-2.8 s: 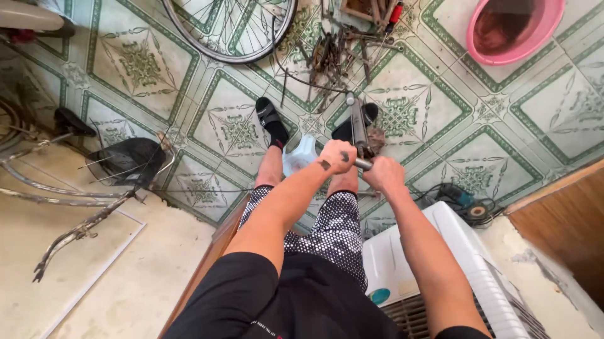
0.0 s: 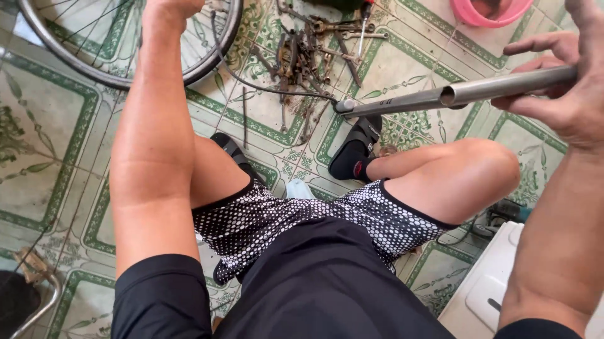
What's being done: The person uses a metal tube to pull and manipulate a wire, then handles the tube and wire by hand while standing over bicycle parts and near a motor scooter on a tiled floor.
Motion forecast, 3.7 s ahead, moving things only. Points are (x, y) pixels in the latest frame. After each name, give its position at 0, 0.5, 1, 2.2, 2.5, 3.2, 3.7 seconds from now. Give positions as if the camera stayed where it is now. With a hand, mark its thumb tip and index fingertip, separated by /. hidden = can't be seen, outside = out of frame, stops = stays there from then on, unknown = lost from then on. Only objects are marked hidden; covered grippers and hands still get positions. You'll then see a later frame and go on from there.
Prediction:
grey metal floor pump: (425, 100) (406, 120) (422, 130) (425, 92) (433, 76) (457, 60) (431, 69)
black pump hose: (250, 85) (250, 85) (269, 119) hidden hidden (468, 63) hidden
right hand: (497, 102)/(565, 0) (408, 141)/(436, 98) (444, 142)/(456, 124) (414, 96)/(428, 77) (413, 79)/(422, 74) (425, 89)/(443, 61) (408, 100)/(424, 58)

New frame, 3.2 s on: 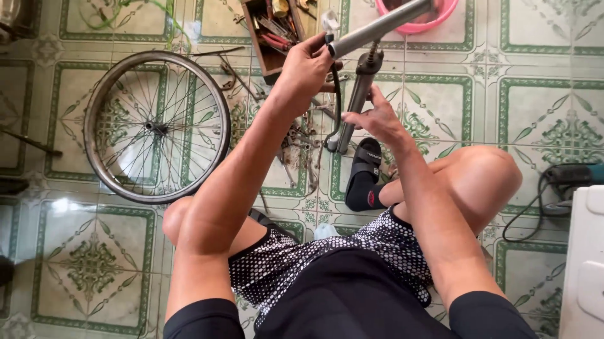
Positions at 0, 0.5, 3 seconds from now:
grey metal floor pump: (361, 87) (343, 101) outside
left hand: (337, 48)/(339, 35) (349, 57)/(351, 59) (257, 123)/(245, 123)
right hand: (345, 116)/(355, 91) (336, 128)/(343, 94) outside

